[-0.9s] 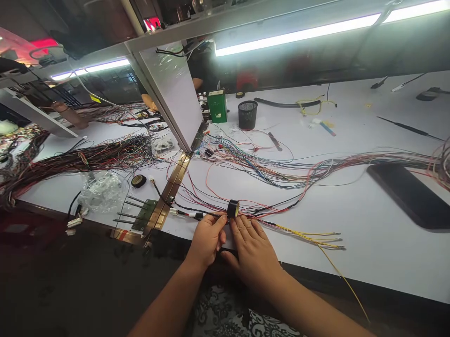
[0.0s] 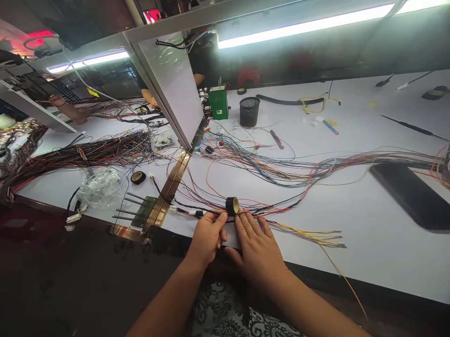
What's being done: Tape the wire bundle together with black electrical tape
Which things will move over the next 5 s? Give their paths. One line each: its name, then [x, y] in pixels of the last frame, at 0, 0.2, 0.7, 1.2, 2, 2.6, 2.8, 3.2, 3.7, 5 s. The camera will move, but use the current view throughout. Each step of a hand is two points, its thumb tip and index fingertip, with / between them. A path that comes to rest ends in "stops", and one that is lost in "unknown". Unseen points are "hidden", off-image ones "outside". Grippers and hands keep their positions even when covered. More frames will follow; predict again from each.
black electrical tape roll: [232, 206] [232, 206] [235, 202] [241, 212] [253, 235] [344, 225] stops
multicolored wire bundle: [273, 211] [273, 210] [274, 212] [286, 205] [268, 211] [283, 207] [269, 211] [263, 216] [268, 222] [276, 220]
left hand: [227, 212]/[225, 215] [227, 212]/[226, 215] [231, 211]/[228, 211] [229, 208]/[229, 207] [230, 210]/[225, 203] [214, 196]/[225, 201] [214, 199]/[225, 202] [172, 212]/[164, 231] [219, 234]/[219, 225] unknown
right hand: [227, 247]/[236, 216] [227, 246]/[235, 215] [233, 246]/[233, 219] [237, 207]/[238, 210] [261, 253]/[250, 255] [242, 213]/[235, 210] [226, 212]/[224, 212] [236, 225]/[224, 222] [236, 233]/[224, 229] [235, 243]/[225, 240]

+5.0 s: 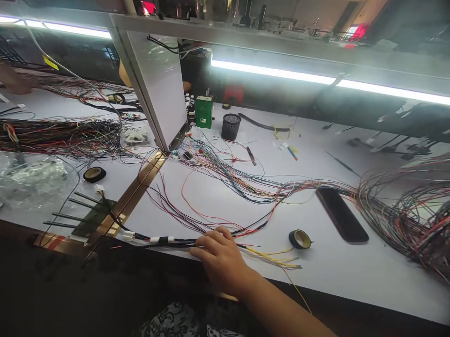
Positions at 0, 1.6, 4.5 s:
right hand: [201, 257]/[190, 253] [214, 262]/[205, 262] [438, 149]/[399, 129]

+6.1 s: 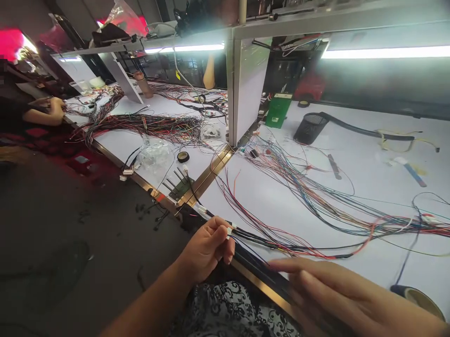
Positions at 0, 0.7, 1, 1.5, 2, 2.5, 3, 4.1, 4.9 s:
multicolored wire bundle: [306, 252] [306, 252] [275, 243] [283, 244] [282, 244] [283, 244] [276, 241] [276, 238] [232, 230]
small white connector: [229, 230] [235, 252] [251, 246] [260, 231] hidden hidden hidden hidden [213, 228]
left hand: [227, 229]/[229, 233] [238, 258]/[240, 261] [256, 249]/[259, 244] [251, 243]/[264, 237] [259, 233]/[271, 229] [270, 222]/[268, 220] [262, 222]/[257, 219] [252, 191]/[257, 202] [207, 235]/[213, 226]

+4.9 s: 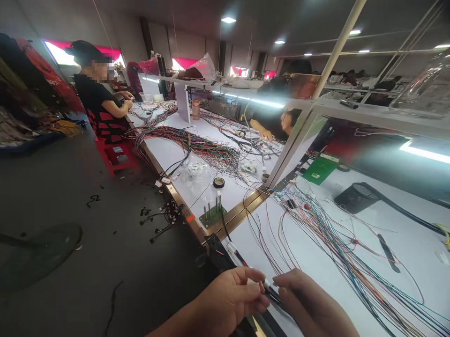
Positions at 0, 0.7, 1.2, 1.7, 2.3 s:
multicolored wire bundle: [276, 290] [296, 314] outside outside outside
small white connector: [266, 284] [261, 282] [268, 285] [264, 283] [273, 296]
left hand: [261, 291]/[263, 280] [257, 278]/[257, 270] [265, 282]/[264, 276] [263, 283]/[262, 277] [276, 298]/[269, 287]

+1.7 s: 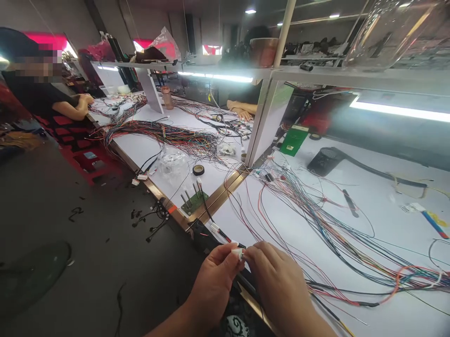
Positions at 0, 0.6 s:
multicolored wire bundle: [320, 290] [336, 298]
small white connector: [238, 253] [243, 261]
left hand: [235, 253]/[236, 248] [243, 263]/[241, 255]

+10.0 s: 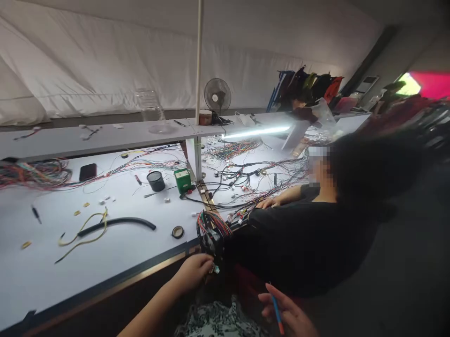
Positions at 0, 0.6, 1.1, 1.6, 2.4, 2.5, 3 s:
blue and red hand tool: [277, 314] [260, 234] [253, 200] [256, 185] [262, 190] [261, 190] [266, 183]
left hand: [212, 266]/[216, 268] [241, 185]/[242, 184] [249, 181]/[248, 181] [251, 179]/[252, 181] stops

